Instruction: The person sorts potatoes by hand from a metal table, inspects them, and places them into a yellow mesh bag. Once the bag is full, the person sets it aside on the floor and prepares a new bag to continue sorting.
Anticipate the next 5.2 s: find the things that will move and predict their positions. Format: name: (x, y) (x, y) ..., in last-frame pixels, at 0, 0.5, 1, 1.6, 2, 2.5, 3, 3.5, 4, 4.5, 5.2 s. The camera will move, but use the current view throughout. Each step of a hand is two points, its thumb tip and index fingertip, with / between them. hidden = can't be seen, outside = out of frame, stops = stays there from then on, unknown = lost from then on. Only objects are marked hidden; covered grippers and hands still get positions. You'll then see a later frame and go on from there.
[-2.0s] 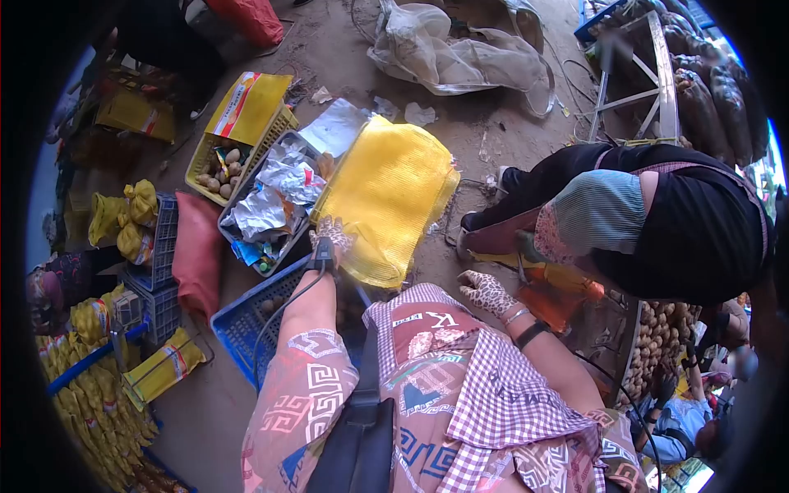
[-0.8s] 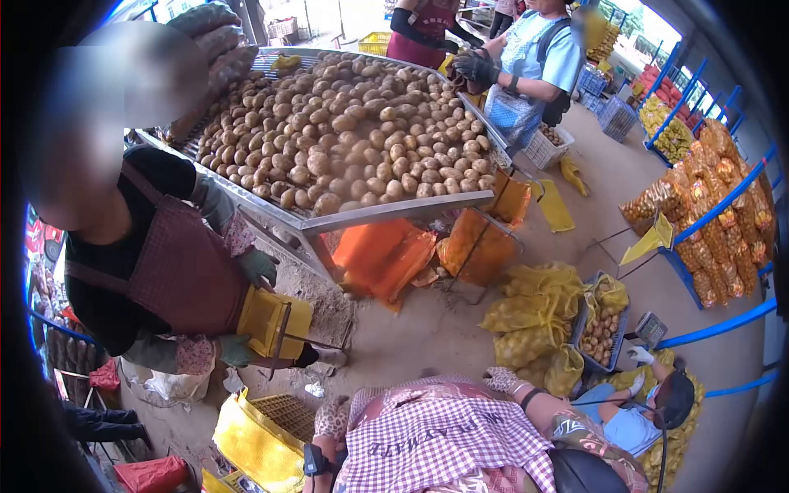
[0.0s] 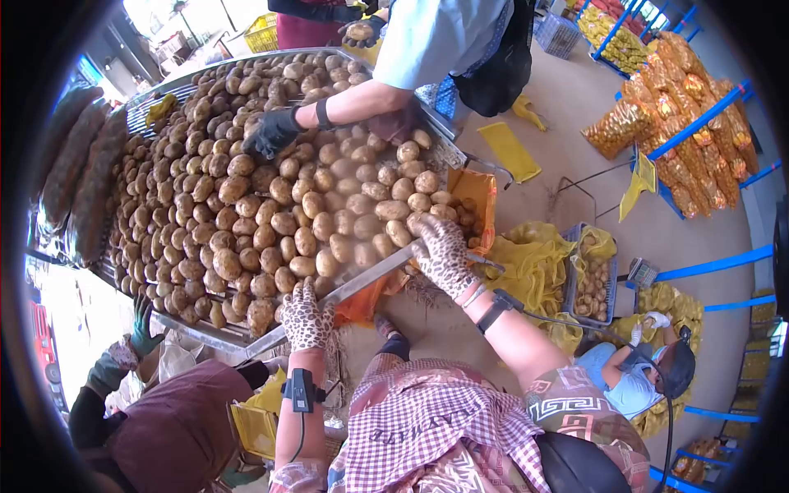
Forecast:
handful of potatoes: (443, 214) (427, 182) (476, 182) (514, 254) (517, 262) (495, 239) (514, 271) (514, 277) (495, 253) (496, 258) (497, 263)
cluster of potatoes: (345, 251) (345, 251) (385, 245) (437, 211) (461, 221) hidden hidden hidden hidden hidden hidden
cluster of potatoes: hidden hidden hidden (376, 181) (365, 181) (427, 181) (450, 176) (451, 186) hidden hidden hidden
cluster of potatoes: hidden hidden hidden hidden hidden hidden hidden (336, 196) (335, 212) (367, 222) (367, 225)
left hand: (332, 304)/(307, 280) (350, 279)/(322, 242) (370, 264)/(346, 232) (443, 219)/(428, 195) (369, 180)/(341, 161) (437, 202)/(426, 169) (440, 175)/(433, 148) (452, 175)/(446, 147) (324, 199)/(304, 181) (327, 245)/(306, 228) (348, 265)/(323, 223)
right hand: (415, 244)/(419, 224) (423, 194)/(430, 175) (469, 198)/(480, 167) (515, 236)/(510, 240) (518, 245)/(514, 248) (492, 222)/(489, 222) (519, 253)/(515, 254) (517, 258)/(513, 260) (488, 236)/(485, 238) (490, 241)/(488, 242) (489, 249)/(487, 249)

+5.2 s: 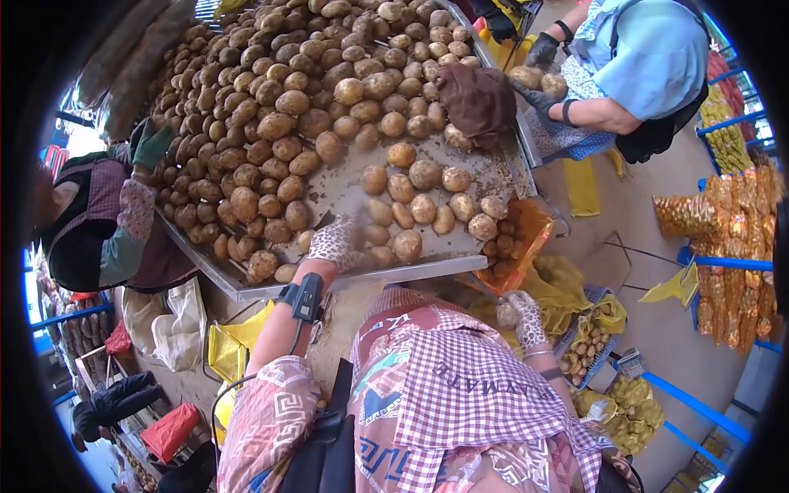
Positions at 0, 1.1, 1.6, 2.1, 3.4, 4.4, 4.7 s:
handful of potatoes: (508, 314) (438, 152) (527, 277) (528, 324) (530, 220) (542, 299) (543, 306)
cluster of potatoes: (402, 222) (469, 219) (502, 235) hidden hidden hidden hidden
cluster of potatoes: hidden (387, 169) (409, 165) (477, 199) hidden hidden hidden
pair of potatoes: hidden hidden hidden hidden (428, 206) (425, 236) (429, 217)
left hand: (365, 259)/(356, 203) (449, 245)/(452, 200) (395, 185)/(394, 146) (460, 190)/(470, 154) (446, 202)/(431, 174) (434, 232)/(409, 207) (437, 210)/(408, 182)
right hand: (508, 297)/(506, 295) (430, 164)/(435, 139) (545, 266)/(531, 256) (545, 320)/(534, 302) (559, 213)/(525, 200) (576, 299)/(544, 276) (553, 302)/(537, 281)

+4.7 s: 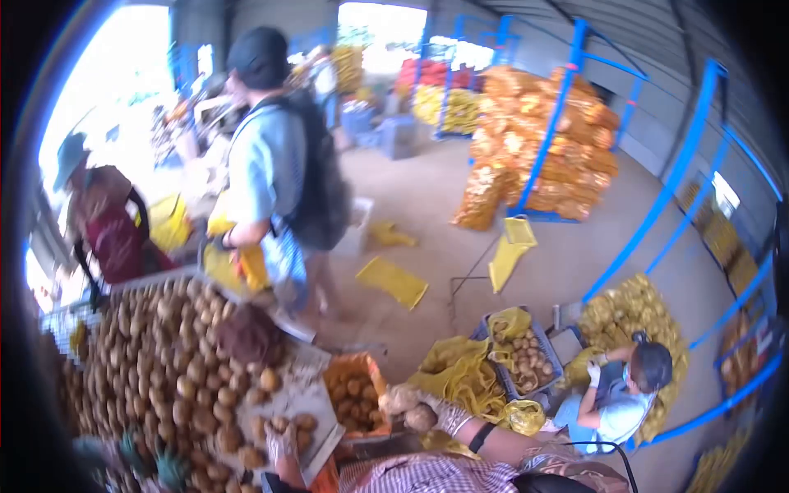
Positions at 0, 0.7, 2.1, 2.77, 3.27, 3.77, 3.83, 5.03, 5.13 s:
handful of potatoes: (408, 407) (408, 414) outside hidden hidden hidden hidden hidden hidden
left hand: (293, 423)/(265, 421) (289, 406)/(274, 400) unknown

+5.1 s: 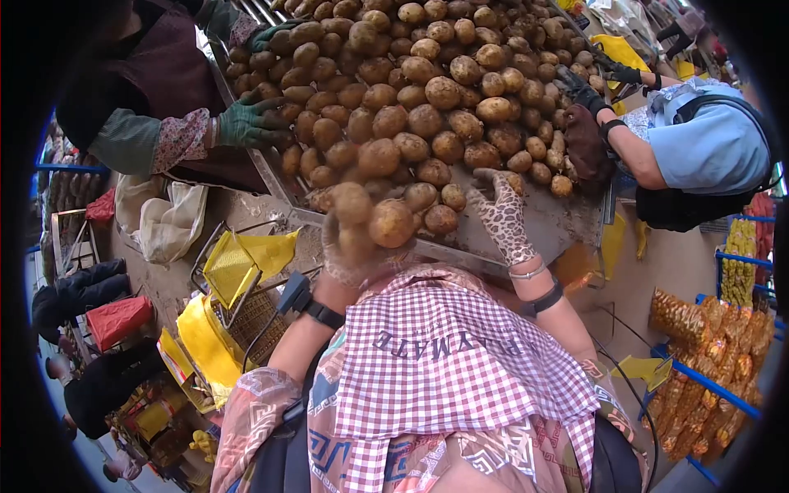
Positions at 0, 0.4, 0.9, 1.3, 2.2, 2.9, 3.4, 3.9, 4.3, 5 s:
handful of potatoes: (367, 222) (218, 268) (219, 272) (233, 262) hidden hidden hidden hidden hidden hidden
round potato: (441, 221) (429, 218) (355, 200) (292, 194) (350, 189) (565, 318) (548, 324) hidden hidden hidden
left hand: (317, 214)/(364, 188) (196, 276)/(210, 254) (201, 279)/(213, 264) (208, 269)/(203, 258) (366, 236)/(377, 171) (434, 251)/(444, 239) (437, 255)/(447, 243) (426, 221)/(443, 192) (454, 202)/(457, 174) (437, 186)/(459, 191)
right hand: (459, 200)/(472, 176) (429, 231)/(455, 209) (383, 223)/(412, 178) (340, 213)/(348, 168) (381, 240)/(419, 181) (551, 301)/(554, 285) (545, 320)/(541, 309) (551, 261)/(562, 256) (501, 194)/(520, 174) (476, 188)/(492, 156)

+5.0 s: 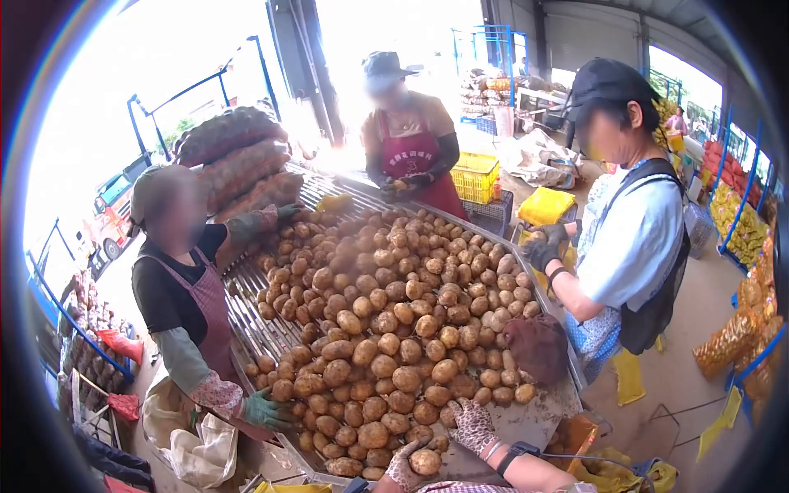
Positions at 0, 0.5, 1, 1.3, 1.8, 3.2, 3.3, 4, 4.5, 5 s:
round potato: (425, 462) (415, 468) (344, 480) (319, 487) outside hidden hidden hidden hidden hidden
large oval potato: (451, 415) (427, 445) (352, 442) (314, 453) outside hidden hidden hidden hidden hidden
handful of potatoes: hidden hidden hidden hidden hidden (366, 449) (370, 453) (355, 468) (350, 456) (298, 488)
left hand: (416, 442)/(435, 439) (398, 438)/(427, 433) (321, 451)/(349, 442) (289, 456)/(320, 448) outside (344, 434)/(366, 429) (348, 436)/(370, 434) (338, 450)/(363, 446) (333, 437)/(365, 426) (297, 491)/(300, 467)
right hand: (451, 430)/(454, 403) (421, 459)/(427, 426) (355, 458)/(363, 425) (329, 468)/(313, 439) (361, 461)/(359, 447) (391, 422)/(394, 395) (398, 404)/(404, 374) (478, 439)/(485, 422) (455, 411)/(463, 391) (338, 470)/(334, 456)

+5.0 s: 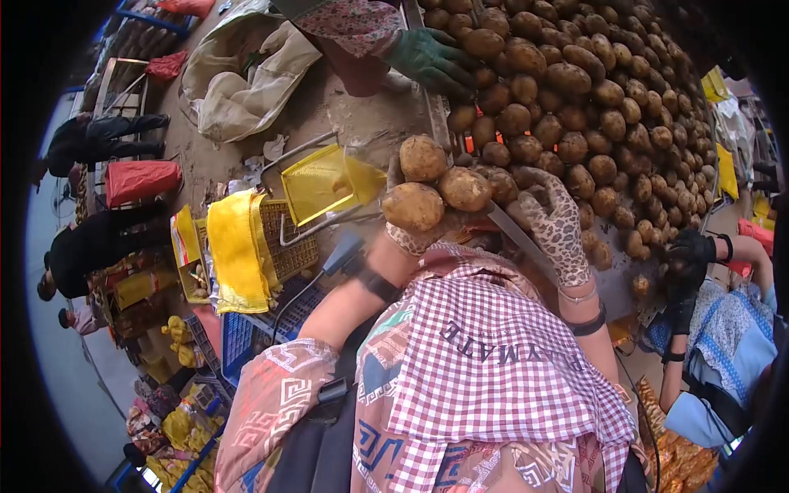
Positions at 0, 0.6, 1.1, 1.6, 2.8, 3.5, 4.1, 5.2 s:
handful of potatoes: (432, 186) (291, 188) (300, 165) (326, 180) hidden hidden hidden hidden
large blemished potato: (496, 185) (490, 180) (346, 187) (395, 165) (590, 250) (587, 233) (219, 60) hidden
left hand: (435, 193)/(452, 155) (255, 187)/(286, 155) (261, 172)/(299, 141) (307, 167)/(318, 174) (589, 125)/(589, 130) (596, 230)/(597, 200) (211, 95)/(223, 81) (582, 197)/(599, 181)
right hand: (524, 199)/(528, 174) (495, 201)/(497, 182) (327, 215)/(317, 167) (379, 193)/(362, 145) (624, 273)/(624, 230) (598, 250)/(621, 215) (510, 185)/(514, 169) (596, 199)/(615, 189)

